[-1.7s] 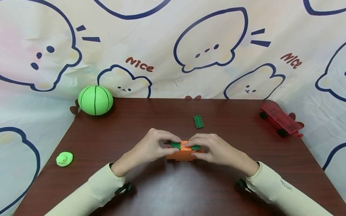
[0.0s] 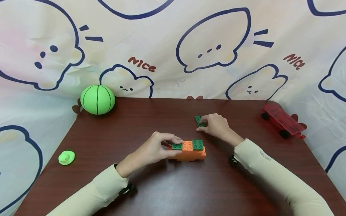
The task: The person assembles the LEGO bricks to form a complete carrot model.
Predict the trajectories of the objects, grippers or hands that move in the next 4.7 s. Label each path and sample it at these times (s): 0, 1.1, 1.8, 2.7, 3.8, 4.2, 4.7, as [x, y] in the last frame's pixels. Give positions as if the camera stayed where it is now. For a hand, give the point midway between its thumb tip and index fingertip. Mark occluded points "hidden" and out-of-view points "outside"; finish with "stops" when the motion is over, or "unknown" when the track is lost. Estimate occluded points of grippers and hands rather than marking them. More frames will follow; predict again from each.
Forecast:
small green LEGO brick: [201, 124] [188, 143] [187, 145] stops
small green LEGO brick: [199, 119] [199, 119] [199, 119] [199, 119] [199, 119] [199, 123] [202, 142]
left hand: [178, 149] [179, 150] [179, 150] [180, 150] [181, 146] [188, 151] [188, 149]
right hand: [194, 126] [186, 150] [189, 153] [186, 152] [197, 121] [194, 125] [200, 148]

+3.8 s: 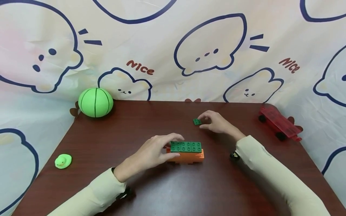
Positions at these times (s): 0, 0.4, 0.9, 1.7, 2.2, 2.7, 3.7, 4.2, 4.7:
small green LEGO brick: [197, 121] [197, 125] [200, 145] [201, 146] [201, 146] hidden hidden hidden hidden
left hand: [179, 148] [186, 153] [186, 151] [186, 151] [186, 145] [166, 138] [170, 146] [172, 149] [172, 149]
right hand: [195, 124] [192, 127] [198, 150] [199, 153] [193, 152] [181, 153] stops

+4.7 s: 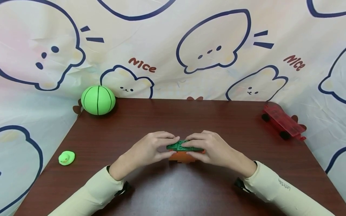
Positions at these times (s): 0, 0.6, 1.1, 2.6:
orange LEGO carrot body: [182, 156] [182, 156] [183, 156] [188, 143]
small green LEGO brick: [195, 149] [195, 149] [196, 149] [199, 124]
small green LEGO brick: [178, 148] [177, 148] [179, 148] [178, 123]
small green LEGO brick: [171, 146] [173, 148] [173, 148] [173, 120]
small green LEGO brick: [186, 149] [186, 148] [187, 149] [189, 123]
left hand: [174, 147] [174, 147] [177, 147] [172, 140]
right hand: [181, 151] [181, 151] [182, 151] [198, 143]

